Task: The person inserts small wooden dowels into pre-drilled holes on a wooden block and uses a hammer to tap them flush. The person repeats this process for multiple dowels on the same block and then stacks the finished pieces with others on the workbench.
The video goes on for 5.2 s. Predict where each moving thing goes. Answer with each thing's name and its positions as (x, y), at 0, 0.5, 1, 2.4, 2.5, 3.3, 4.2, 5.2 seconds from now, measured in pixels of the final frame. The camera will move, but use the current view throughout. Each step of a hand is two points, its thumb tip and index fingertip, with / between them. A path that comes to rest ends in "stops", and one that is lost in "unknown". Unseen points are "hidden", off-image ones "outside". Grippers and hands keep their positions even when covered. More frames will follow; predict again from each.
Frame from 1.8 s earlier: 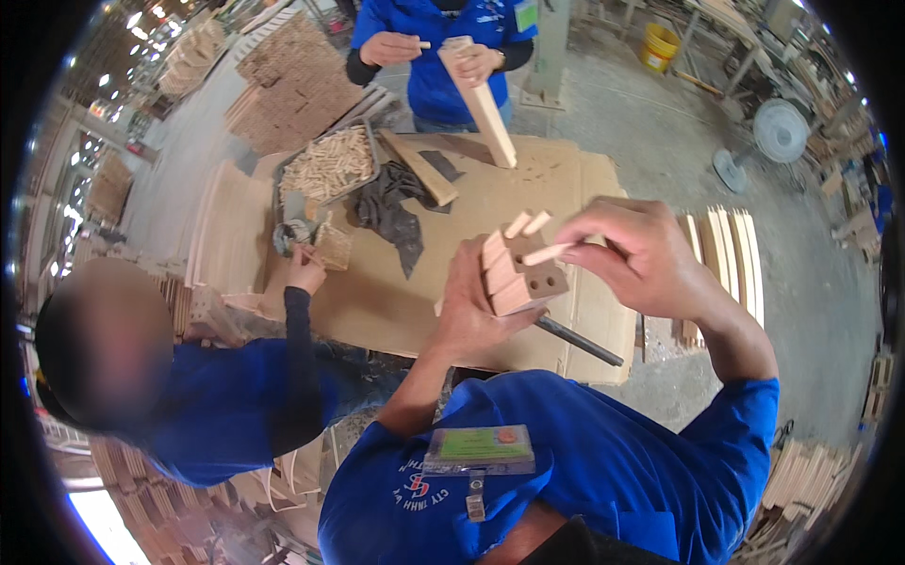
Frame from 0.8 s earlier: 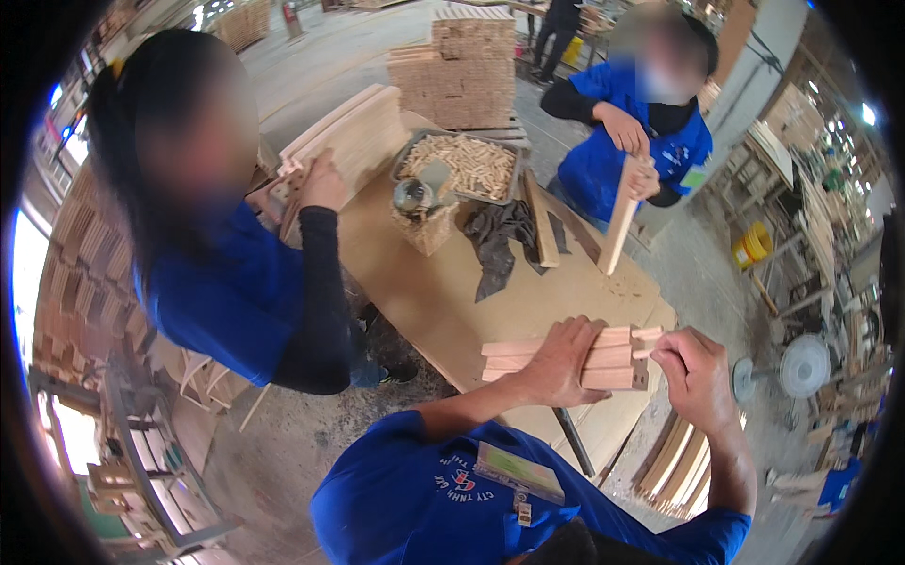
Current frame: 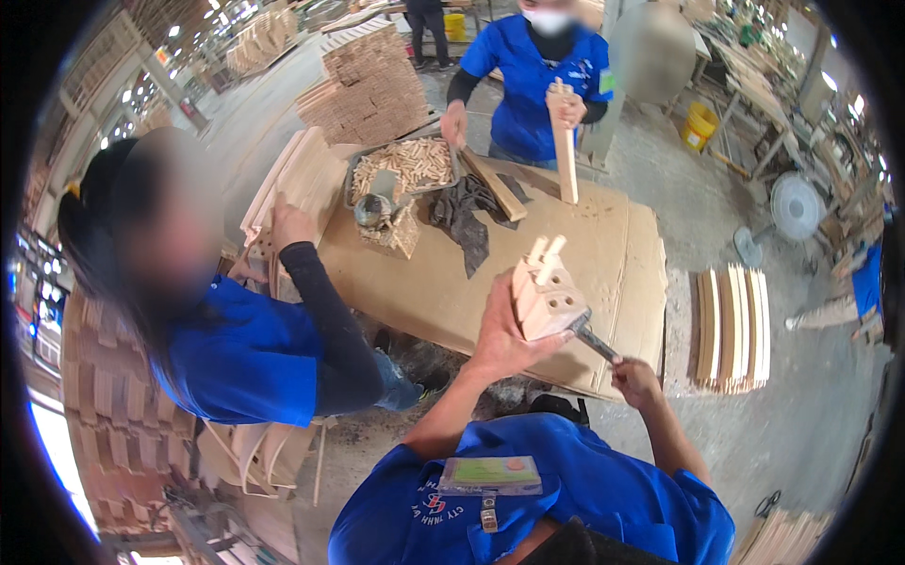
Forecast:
bundle of three drilled wooden pieces: (546, 301) (577, 305) (580, 296) (463, 245) (462, 239) (451, 259) (542, 257) (559, 267)
small wooden dowel: (546, 268) (573, 275) (582, 270) hidden hidden hidden (572, 220) (588, 236)
small wooden dowel: hidden (636, 271) (626, 252) hidden hidden hidden (583, 207) (602, 223)
small wooden dowel: hidden hidden hidden hidden hidden hidden (607, 228) (626, 243)
small wooden dowel: hidden hidden hidden hidden hidden hidden (618, 200) (648, 230)
left hand: (568, 337)/(532, 271) (603, 325)/(558, 271) (602, 313)/(555, 262) (490, 242)/(441, 214) (489, 238)/(442, 209) (489, 265)/(445, 243) (572, 258)/(524, 220) (588, 269)/(549, 229)
right hand: (616, 360)/(613, 358) (643, 272)/(640, 261) (628, 259)/(627, 248) (404, 193)/(396, 190) (406, 186)/(402, 184) (481, 219)/(481, 226) (646, 237)/(631, 220) (635, 243)/(644, 236)

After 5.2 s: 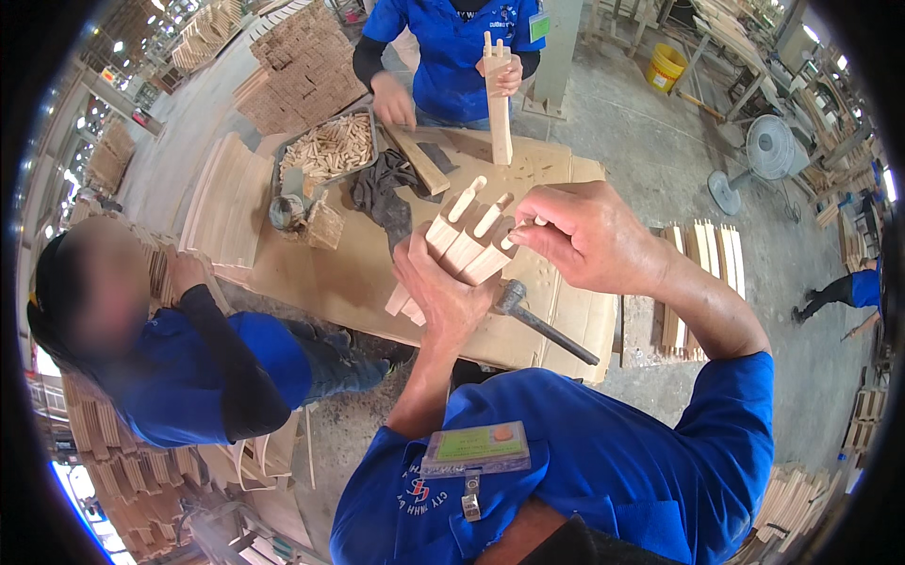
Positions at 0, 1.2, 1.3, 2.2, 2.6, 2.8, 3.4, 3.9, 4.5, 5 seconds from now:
bundle of three drilled wooden pieces: (452, 261) (466, 258) (468, 256) (437, 250) (456, 255) (464, 253) (471, 274) (466, 279) (449, 286) (421, 266)
black-handled mallet: (534, 319) (534, 319) (534, 319) (569, 176) (520, 197) (605, 91) (498, 189) (613, 230) (463, 250) (452, 247)
small wooden dowel: (486, 220) (461, 222) (460, 215) (409, 220) (434, 215) (444, 215) (463, 241) hidden hidden hidden
small wooden dowel: (503, 202) (480, 214) (480, 207) (428, 209) (453, 208) (466, 207) (480, 236) hidden hidden hidden
small wooden dowel: (509, 240) (486, 242) (484, 237) (434, 237) (455, 242) (463, 247) (477, 267) hidden hidden hidden
small wooden dowel: (540, 220) (514, 231) (511, 227) (453, 224) (474, 236) (484, 241) (497, 262) hidden hidden hidden
left hand: (493, 257)/(431, 222) (508, 276)/(437, 219) (507, 274)/(436, 217) (481, 260)/(409, 218) (498, 267)/(427, 210) (503, 280)/(438, 214) (501, 294)/(445, 226) (371, 247)/(397, 234) (425, 281)/(448, 271) (471, 266)/(385, 244)
right hand: (522, 240)/(536, 228) (506, 250)/(512, 231) (506, 244)/(510, 224) (569, 242)/(567, 215) (566, 240)/(544, 175) (579, 192)/(563, 116) (551, 214)/(534, 178) (601, 267)/(606, 243) (459, 324)/(460, 264) (439, 297)/(454, 249)

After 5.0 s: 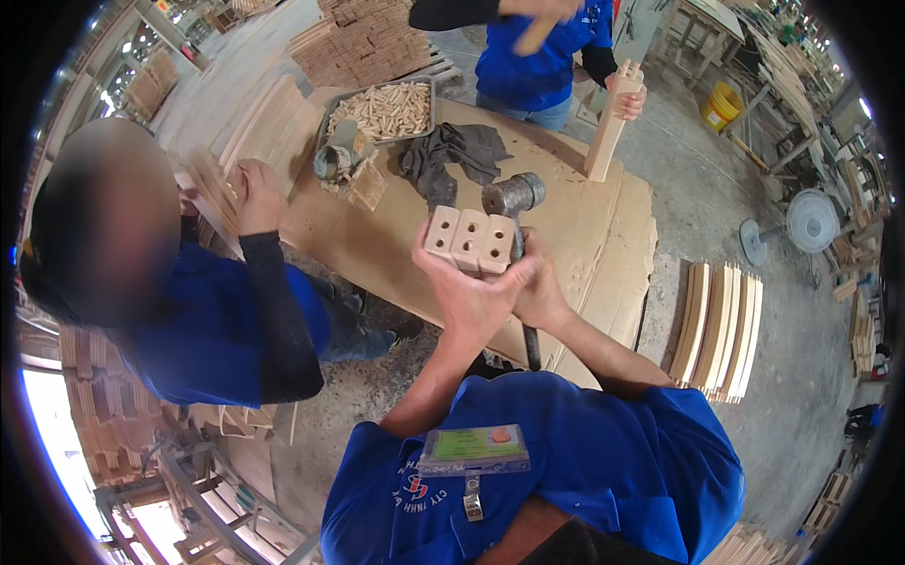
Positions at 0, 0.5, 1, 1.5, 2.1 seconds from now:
bundle of three drilled wooden pieces: (470, 246) (393, 239) (393, 234) (390, 240) (390, 224)
black-handled mallet: (518, 233) (526, 263) (520, 260) (472, 195) hidden
left hand: (523, 256)/(440, 216) (426, 244)/(363, 203) (428, 252)/(382, 207) (435, 257)/(378, 208) (441, 249)/(381, 196)
right hand: (478, 281)/(502, 236) (519, 276)/(525, 263) (503, 255)/(508, 246) (416, 129)/(418, 121) (406, 140)/(411, 137)

